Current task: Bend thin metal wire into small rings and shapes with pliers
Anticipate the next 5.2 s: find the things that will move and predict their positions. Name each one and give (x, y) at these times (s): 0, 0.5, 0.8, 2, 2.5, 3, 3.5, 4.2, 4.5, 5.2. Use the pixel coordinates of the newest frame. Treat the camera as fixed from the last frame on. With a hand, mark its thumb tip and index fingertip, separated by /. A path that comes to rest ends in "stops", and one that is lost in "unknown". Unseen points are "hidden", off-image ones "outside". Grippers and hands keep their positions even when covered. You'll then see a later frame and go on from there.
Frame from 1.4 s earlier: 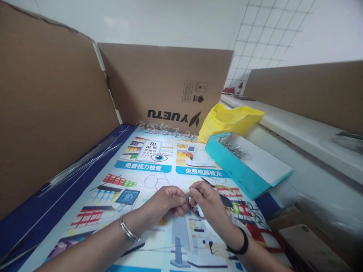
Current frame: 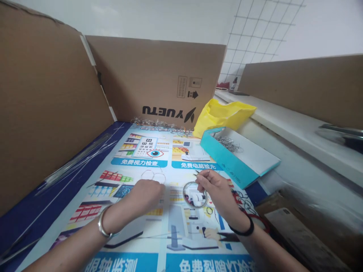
red-handled scissors: (254, 222) (254, 222) (254, 226) (255, 243) (269, 232) (286, 204) (288, 198) (262, 174) (256, 174) (259, 184)
thin strand of wire: (177, 185) (179, 189) (183, 196) (186, 200) (216, 191) (242, 178) (248, 175) hidden hidden (231, 167)
left hand: (157, 193)/(158, 197) (172, 197)/(172, 201) (187, 203)/(182, 214) (187, 198)/(183, 202) (216, 191)/(212, 194) (239, 180)/(237, 182) (247, 180)/(242, 180) (239, 157)/(243, 155) (244, 152)/(240, 151) (235, 162)/(226, 165)
right hand: (198, 175)/(198, 180) (190, 185)/(190, 189) (183, 197)/(184, 201) (263, 252)/(244, 224) (248, 222)/(242, 216) (260, 192)/(252, 194) (266, 186)/(258, 193) (249, 162)/(243, 169) (243, 163)/(238, 170) (241, 179)/(234, 173)

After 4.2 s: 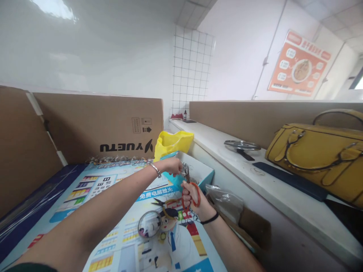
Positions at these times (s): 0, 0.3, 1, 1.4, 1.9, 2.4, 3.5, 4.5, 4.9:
red-handled scissors: (190, 187) (189, 188) (176, 196) (170, 205) (174, 200) (170, 206) (167, 218) (164, 218) (164, 219)
thin strand of wire: hidden hidden (161, 188) (159, 200) (162, 208) (162, 211) (150, 192) (147, 193) (146, 193)
left hand: (178, 177)/(179, 175) (184, 171)/(181, 171) (162, 184)/(159, 187) (158, 197)/(158, 199) (160, 209)/(161, 209) (165, 214)/(160, 219) (149, 194)/(153, 195) (145, 196)/(150, 196) (144, 196)/(150, 195)
right hand: (184, 179)/(182, 186) (183, 181)/(181, 188) (169, 195)/(169, 192) (163, 202)/(164, 198) (167, 200)/(167, 197) (161, 208)/(163, 203) (158, 217)/(157, 227) stops

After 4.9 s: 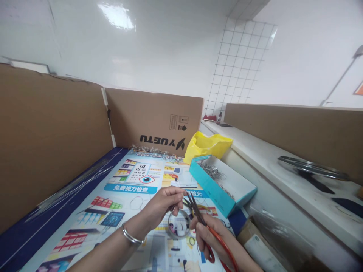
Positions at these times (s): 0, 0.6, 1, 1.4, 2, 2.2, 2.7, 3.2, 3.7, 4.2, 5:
red-handled scissors: (205, 227) (206, 227) (205, 228) (205, 239) (215, 263) (204, 257) (206, 249) stops
thin strand of wire: (185, 193) (185, 194) (184, 194) (166, 209) (163, 225) (166, 228) (157, 225) (154, 229) (158, 232) (156, 217) (153, 222)
left hand: (184, 195)/(188, 196) (182, 195)/(187, 197) (182, 197)/(186, 200) (163, 208)/(166, 214) (158, 225)/(162, 229) (161, 229)/(165, 234) (152, 225)/(157, 222) (148, 227)/(152, 235) (149, 231)/(150, 240) (147, 233)/(154, 221) (144, 232)/(149, 237)
right hand: (196, 224)/(191, 231) (197, 227)/(192, 234) (196, 228)/(192, 234) (200, 246)/(200, 239) (229, 264)/(214, 254) (209, 251)/(202, 244) (160, 229)/(162, 237) (160, 232)/(159, 239) (165, 238)/(161, 244) (174, 218)/(171, 226) (169, 221)/(169, 226)

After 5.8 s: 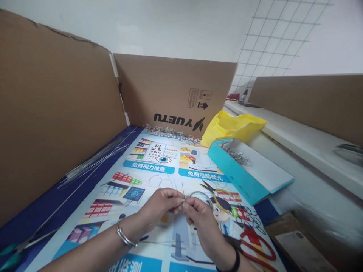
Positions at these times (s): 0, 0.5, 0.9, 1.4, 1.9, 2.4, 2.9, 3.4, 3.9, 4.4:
thin strand of wire: (183, 199) (183, 201) (184, 196) (180, 193) (174, 187) (181, 194) (183, 196) (179, 198) stops
thin gold needle: (183, 193) (179, 191) (180, 193) (180, 202) (183, 196) (182, 201) (182, 204) (179, 206) (178, 209) (178, 208)
left hand: (185, 199)/(184, 201) (185, 203)/(186, 204) (184, 198)/(184, 201) (180, 193)/(179, 194) (171, 182)/(171, 187) (181, 194)/(179, 197) (183, 197)/(181, 198) (179, 194)/(178, 197) (178, 192)/(175, 196) (178, 191)/(174, 195)
right hand: (184, 203)/(184, 210) (181, 207)/(184, 214) (181, 210)/(185, 219) (181, 210)/(184, 219) (185, 207)/(186, 215) (183, 208)/(186, 217) (182, 210)/(185, 219) (180, 210)/(182, 220) (178, 215)/(176, 224) (175, 221)/(174, 220)

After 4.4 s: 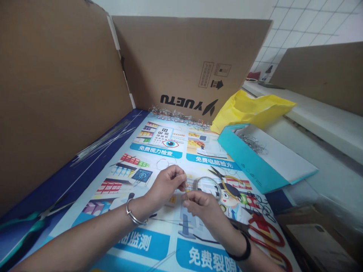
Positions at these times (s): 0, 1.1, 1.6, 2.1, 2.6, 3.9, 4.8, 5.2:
thin strand of wire: (186, 182) (188, 184) (190, 184) (157, 143) (154, 153) (189, 188) hidden hidden
left hand: (187, 176)/(183, 180) (189, 180)/(187, 183) (188, 182)/(188, 183) (156, 141)/(156, 141) (155, 149)/(155, 150) (190, 186)/(184, 187) (234, 173)/(232, 176) (234, 172)/(233, 174)
right hand: (184, 203)/(182, 202) (187, 198)/(191, 205) (190, 197)/(191, 203) (188, 194)/(188, 197) (179, 188)/(170, 188) (186, 194)/(188, 197) (205, 234)/(199, 229) (206, 228)/(199, 222)

